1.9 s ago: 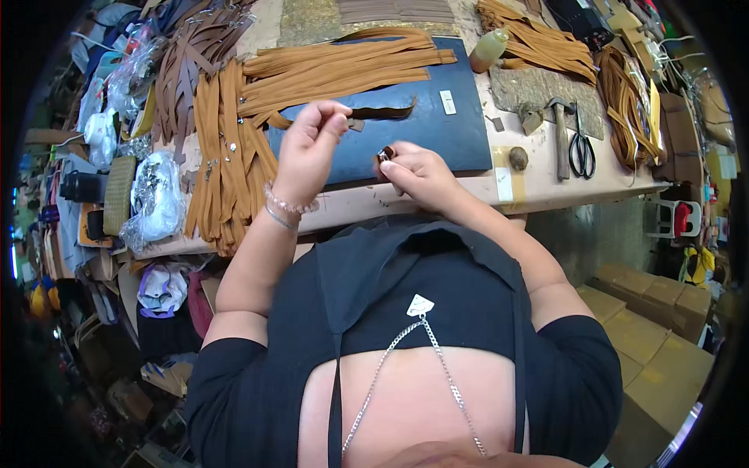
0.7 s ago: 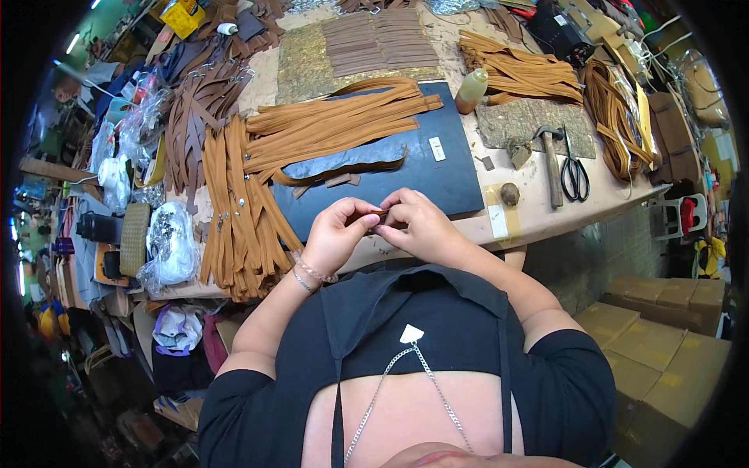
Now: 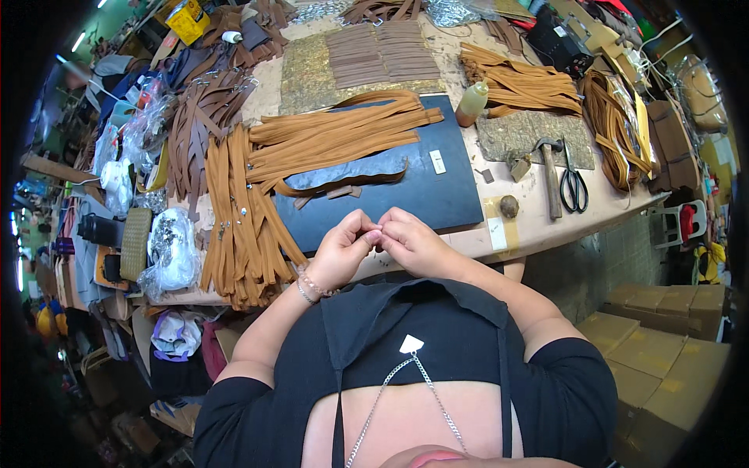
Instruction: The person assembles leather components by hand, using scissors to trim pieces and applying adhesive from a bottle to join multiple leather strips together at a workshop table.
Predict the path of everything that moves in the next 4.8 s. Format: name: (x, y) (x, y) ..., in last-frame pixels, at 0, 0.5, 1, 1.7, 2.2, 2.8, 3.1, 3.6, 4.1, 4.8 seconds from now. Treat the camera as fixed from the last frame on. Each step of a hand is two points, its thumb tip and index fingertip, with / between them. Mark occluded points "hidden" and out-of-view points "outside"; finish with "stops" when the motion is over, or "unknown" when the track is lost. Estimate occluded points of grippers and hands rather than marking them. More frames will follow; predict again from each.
tan zipper tape: (379, 243) (374, 245) (423, 250) (373, 198) (368, 219) (382, 239) (375, 247) (340, 215) (386, 228) (381, 227)
metal zipper slider: hidden hidden hidden (367, 204) (374, 202) (382, 200) (399, 196) (423, 190) (441, 186) (441, 186)
left hand: (377, 235)/(376, 235) (372, 228)/(372, 228) (376, 233)/(397, 230) (353, 199)/(366, 194) (364, 218)/(367, 215) (381, 227)/(390, 222) (373, 261)/(374, 272) (330, 229)/(326, 226) (384, 229)/(387, 236) (380, 229)/(381, 238)
right hand: (380, 242)/(383, 245) (376, 243)/(380, 245) (397, 190)/(398, 194) (376, 211)/(380, 223) (369, 232)/(377, 234) (390, 202)/(377, 214) (523, 129)/(522, 134) (429, 188)/(430, 172) (394, 218)/(388, 197) (396, 226)/(390, 208)

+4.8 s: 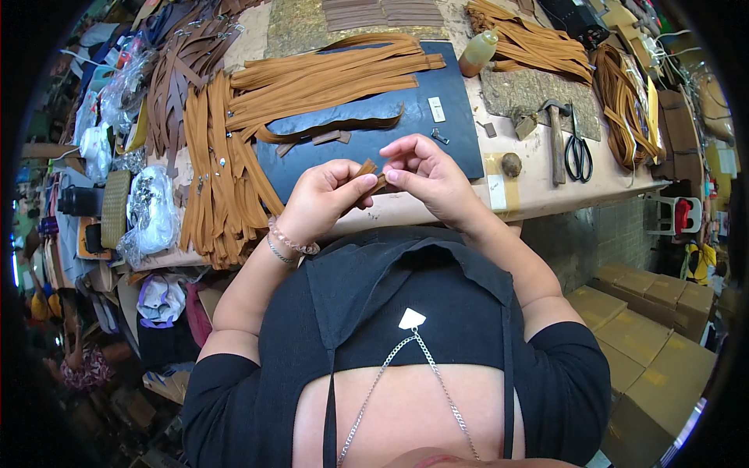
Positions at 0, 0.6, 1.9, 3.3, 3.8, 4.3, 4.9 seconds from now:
tan zipper tape: (371, 177) (363, 178) (333, 152) (350, 179) (359, 185) (334, 157) (476, 150)
black scissors: (577, 149) (576, 145) (407, 193) (408, 201) (431, 197) (584, 152) (577, 158)
left hand: (371, 179)/(371, 188) (362, 176)/(367, 183) (337, 151)/(340, 153) (350, 168)/(356, 173) (357, 174)/(360, 184) (333, 146)/(335, 136) (415, 119)/(415, 104)
right hand: (389, 175)/(383, 155) (579, 143)/(588, 136) (409, 226)/(414, 207) (412, 228)/(414, 214) (436, 217)/(434, 213) (582, 160)/(596, 157) (474, 166)/(489, 125)

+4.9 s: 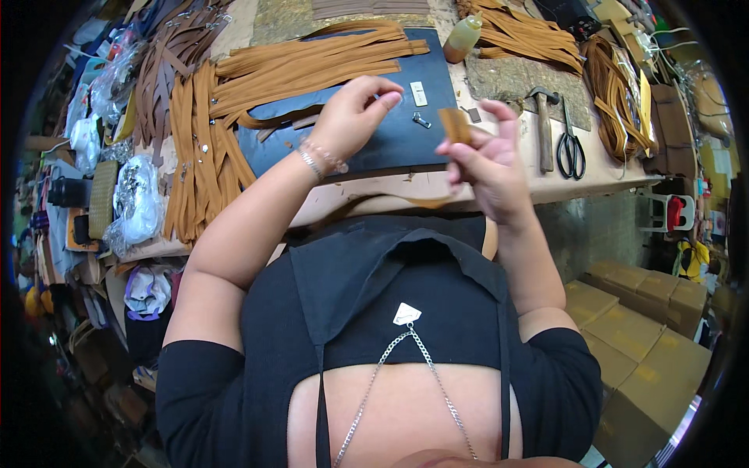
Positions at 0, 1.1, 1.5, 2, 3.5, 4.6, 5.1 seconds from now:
tan zipper tape: (456, 131) (380, 168) (379, 176) (376, 180) (377, 169) (385, 163) (383, 174)
metal zipper slider: (421, 121) (356, 159) (364, 172) (368, 181) hidden (376, 163) (378, 171)
left hand: (395, 102)/(397, 87) (349, 163)/(355, 165) (359, 179)/(357, 174) (363, 183)/(365, 183) (366, 161)/(372, 172) (363, 168)/(370, 169) (366, 174)/(368, 176)
right hand: (454, 146)/(470, 107) (390, 174)/(384, 165) (389, 183)/(384, 171) (386, 188)/(380, 178) (382, 171)/(377, 163) (384, 172)/(388, 155) (386, 180)/(383, 167)

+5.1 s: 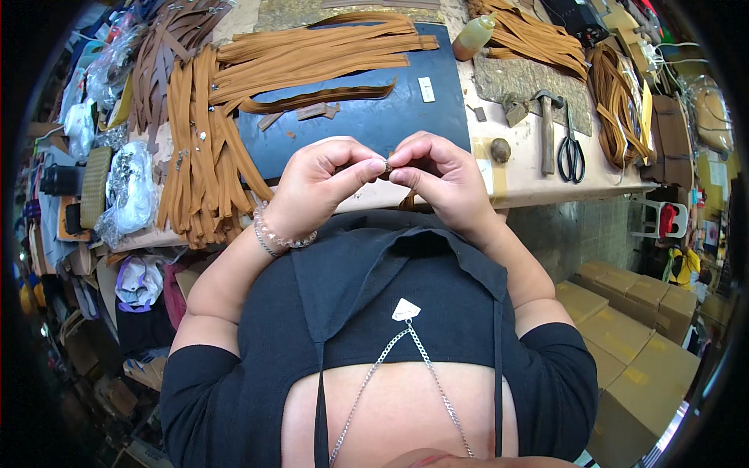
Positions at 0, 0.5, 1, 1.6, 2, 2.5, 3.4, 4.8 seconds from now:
tan zipper tape: (392, 170) (390, 163) (395, 162) (393, 168) (384, 172) (393, 160) (390, 156) (413, 183)
metal zipper slider: (387, 166) (383, 162) (387, 159) (386, 160) (385, 161) (384, 162) (378, 155) (401, 175)
left hand: (375, 169)/(376, 171) (372, 161)/(373, 166) (376, 163)/(376, 165) (377, 164)/(378, 164) (367, 159)/(369, 163) (375, 166)/(372, 164) (367, 157)/(371, 157) (389, 191)/(385, 182)
right hand: (395, 176)/(393, 163) (394, 167)/(395, 146) (395, 169)/(412, 155) (395, 170)/(395, 164) (391, 169)/(383, 155) (394, 167)/(418, 161) (392, 166)/(416, 156) (407, 198)/(440, 195)

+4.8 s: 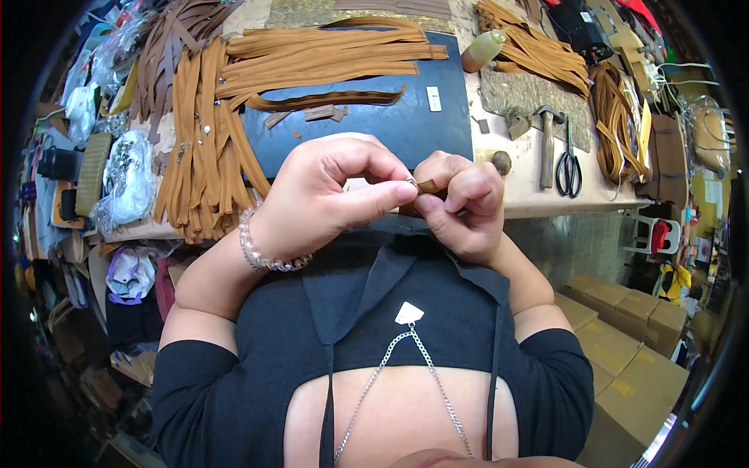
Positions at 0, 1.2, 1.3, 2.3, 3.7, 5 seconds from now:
tan zipper tape: (424, 191) (426, 191) (426, 191) (404, 178) (417, 197) (418, 153)
metal zipper slider: (412, 183) (418, 200) (417, 200) (393, 180) (378, 185) hidden
left hand: (400, 198)/(396, 188) (404, 210)/(407, 192) (402, 209)/(405, 191) (381, 187)/(377, 175) (366, 187)/(377, 174) (321, 141)/(318, 132)
right hand: (416, 206)/(449, 205) (411, 197)/(442, 197) (411, 197)/(443, 197) (408, 188)/(431, 195) (432, 218)/(432, 206) (423, 166)/(436, 160)

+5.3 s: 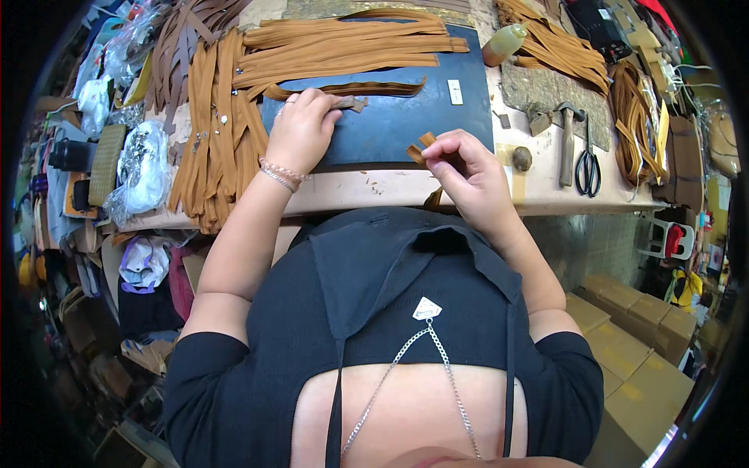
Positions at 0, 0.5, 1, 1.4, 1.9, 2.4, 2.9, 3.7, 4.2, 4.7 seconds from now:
tan zipper tape: (423, 147) (418, 146) (420, 143) (427, 148) (424, 158) (419, 156) (420, 155) (441, 163) (432, 164) (430, 164)
metal zipper slider: hidden (320, 127) (372, 145) (399, 182) (398, 149) (408, 147) (412, 152) (423, 156) (422, 156) (418, 165)
left hand: (333, 112)/(332, 101) (298, 112)/(296, 106) (360, 141)/(366, 138) (408, 168)/(413, 175) (386, 151)/(392, 150) (394, 146)/(403, 153) (402, 151)/(405, 153) (409, 152)/(413, 162) (407, 148)/(409, 161) (406, 163)/(411, 166)
right hand: (435, 164)/(432, 157) (429, 165)/(421, 158) (427, 166)/(417, 154) (425, 172)/(423, 156) (436, 171)/(431, 159) (431, 171)/(428, 159) (427, 169)/(426, 156) (425, 165)/(423, 151) (429, 165)/(420, 151) (431, 178)/(450, 159)

